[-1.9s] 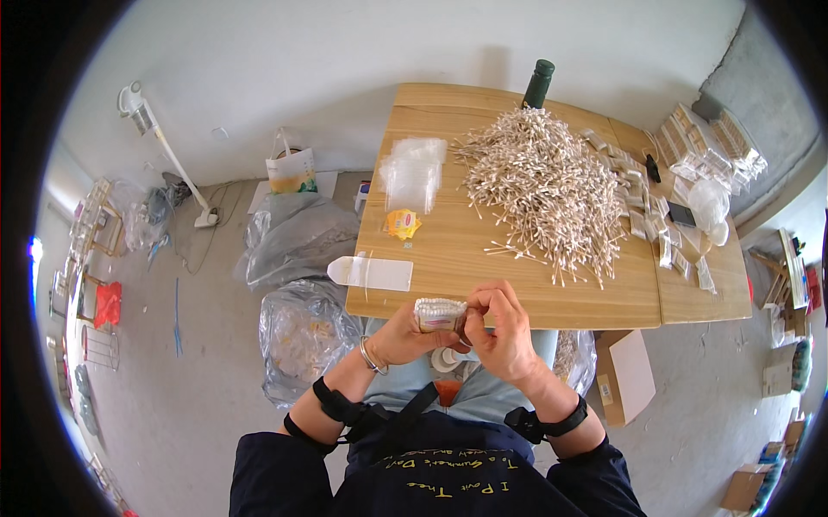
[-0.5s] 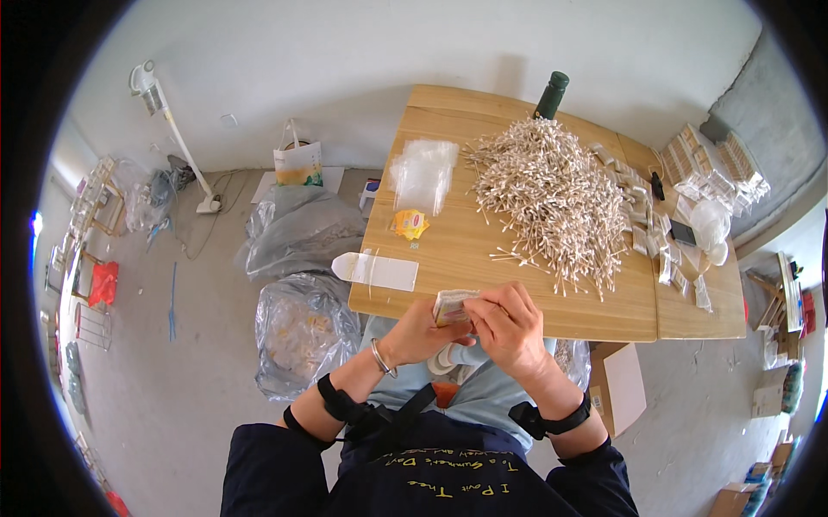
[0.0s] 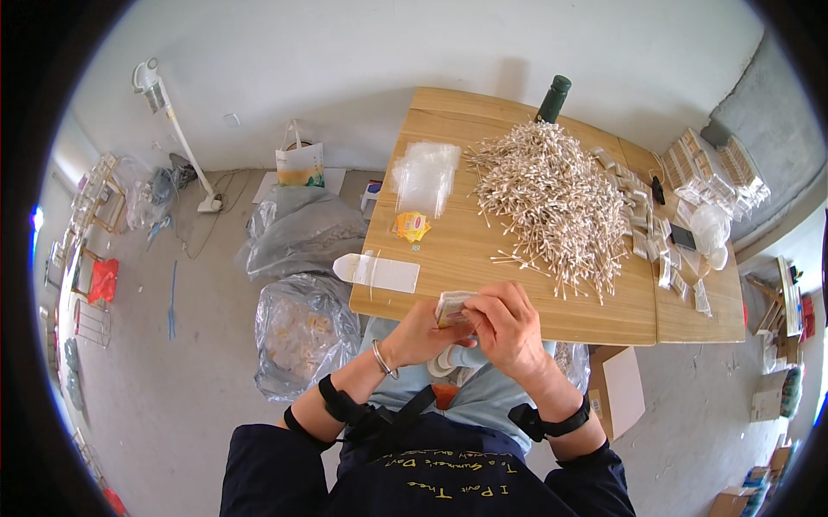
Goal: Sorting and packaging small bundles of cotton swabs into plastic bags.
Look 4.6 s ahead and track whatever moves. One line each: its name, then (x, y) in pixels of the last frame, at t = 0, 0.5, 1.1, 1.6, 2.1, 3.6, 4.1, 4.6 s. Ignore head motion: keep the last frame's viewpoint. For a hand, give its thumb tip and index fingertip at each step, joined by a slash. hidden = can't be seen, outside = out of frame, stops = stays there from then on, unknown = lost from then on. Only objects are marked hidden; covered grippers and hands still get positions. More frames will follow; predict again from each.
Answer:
left hand: (471, 330)/(479, 314) (470, 331)/(478, 314) (468, 336)/(476, 326) (465, 349)/(479, 328) (456, 355)/(470, 338) (462, 324)/(467, 309) (453, 304)/(456, 297) (454, 300)/(453, 296)
right hand: (473, 312)/(473, 304) (474, 309)/(475, 306) (489, 319)/(491, 313) (475, 312)/(475, 308) (463, 301)/(463, 310) (467, 309)/(464, 297) (466, 299)/(468, 298) (469, 302)/(474, 297)

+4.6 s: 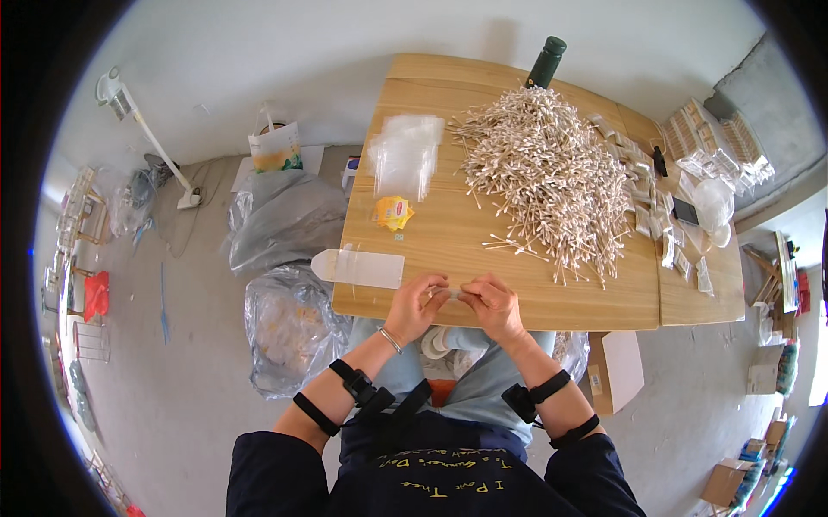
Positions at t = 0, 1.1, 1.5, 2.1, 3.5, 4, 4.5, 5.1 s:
left hand: (445, 293)/(444, 288) (439, 291)/(443, 284) (438, 297)/(449, 285) (438, 289)/(449, 283) (445, 279)/(442, 275) (445, 274)/(442, 276) (445, 279)/(443, 283) (444, 286)/(440, 281)
right hand: (462, 294)/(467, 290) (469, 293)/(463, 280) (468, 297)/(462, 278) (464, 294)/(459, 279) (462, 281)/(463, 276) (460, 273)/(462, 274) (459, 283)/(460, 282) (455, 287)/(457, 281)

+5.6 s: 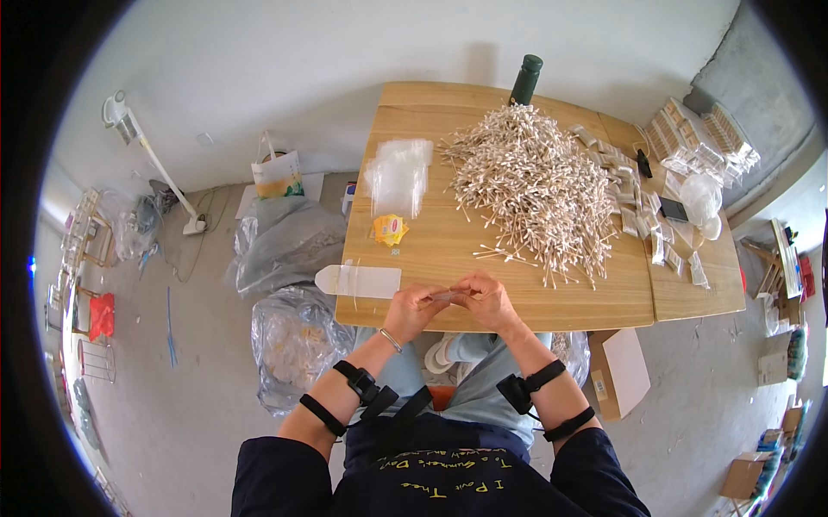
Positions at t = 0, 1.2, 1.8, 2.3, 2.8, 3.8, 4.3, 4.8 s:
small plastic bag filled with cotton swabs: (448, 297) (446, 296) (462, 319) (465, 325) (485, 335) hidden hidden hidden
empty clear plastic bag: hidden hidden hidden hidden hidden (407, 183) (428, 203) (402, 238)
left hand: (443, 302)/(443, 290) (439, 287)/(439, 291) (462, 320)/(466, 298) (480, 343)/(487, 323) (464, 346)/(468, 307) (436, 296)/(436, 295) (441, 292)/(438, 289) (397, 247)/(402, 250)
right hand: (451, 299)/(456, 291) (453, 287)/(453, 286) (463, 289)/(457, 289) (463, 304)/(454, 310) (501, 315)/(500, 317) (409, 217)/(409, 199) (441, 202)/(443, 200) (426, 257)/(420, 262)

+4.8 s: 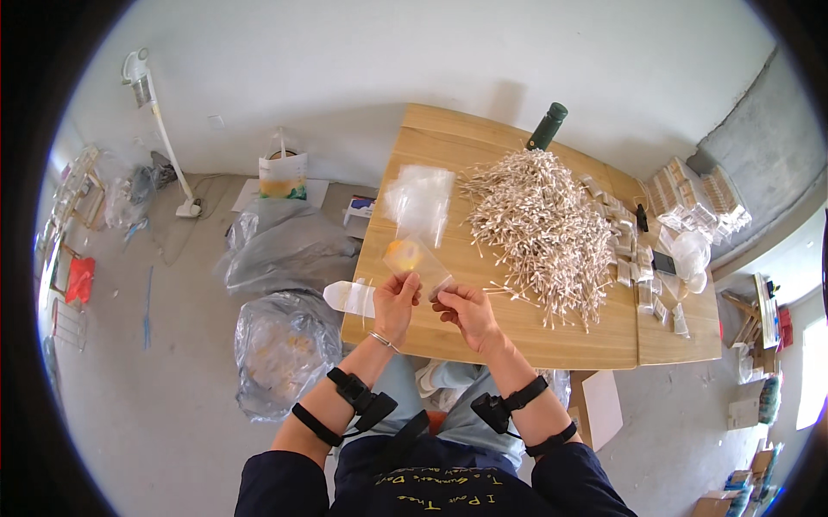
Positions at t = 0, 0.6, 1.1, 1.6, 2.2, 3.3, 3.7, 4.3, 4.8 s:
empty clear plastic bag: (420, 266) (398, 278) (348, 280) (339, 273) (308, 272) (305, 278) (311, 285) (330, 302) (334, 292)
left hand: (415, 275)/(418, 277) (377, 285)/(377, 284) (351, 302)/(346, 298) (345, 295)/(346, 297) (330, 295)/(319, 296) (313, 292)/(324, 292) (337, 300)/(335, 298) (335, 319)/(329, 317) (353, 307)/(331, 291)
right hand: (443, 288)/(435, 292) (401, 286)/(397, 293) (350, 292)/(353, 298) (358, 293)/(364, 298) (341, 289)/(345, 287) (333, 282)/(338, 281) (345, 278)/(346, 278) (338, 293)/(340, 290) (452, 306)/(459, 287)

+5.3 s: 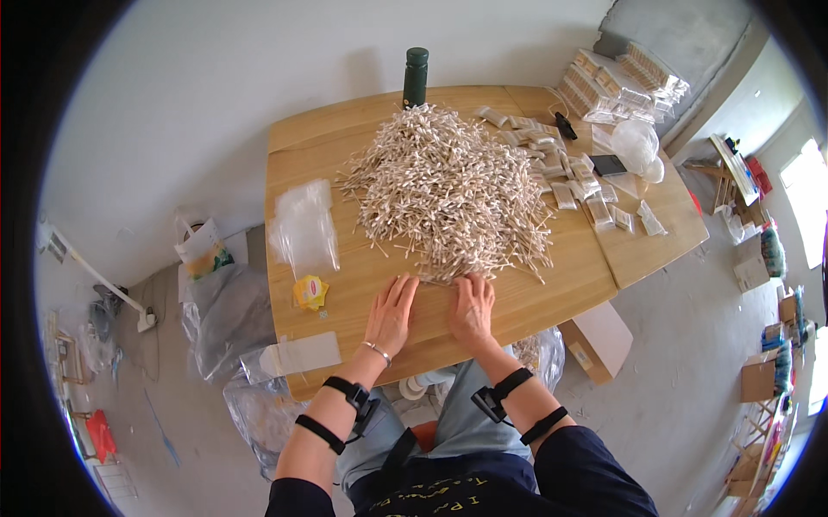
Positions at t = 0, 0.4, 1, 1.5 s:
small bunch of loose cotton swabs: hidden (436, 269) (445, 270) (390, 296)
left hand: (408, 306)/(413, 279) (388, 317)/(391, 302) (385, 317)/(384, 300) (383, 338)/(387, 325)
right hand: (456, 295)/(458, 280) (431, 293)/(422, 276) (431, 289)/(433, 272) (404, 307)/(396, 297)

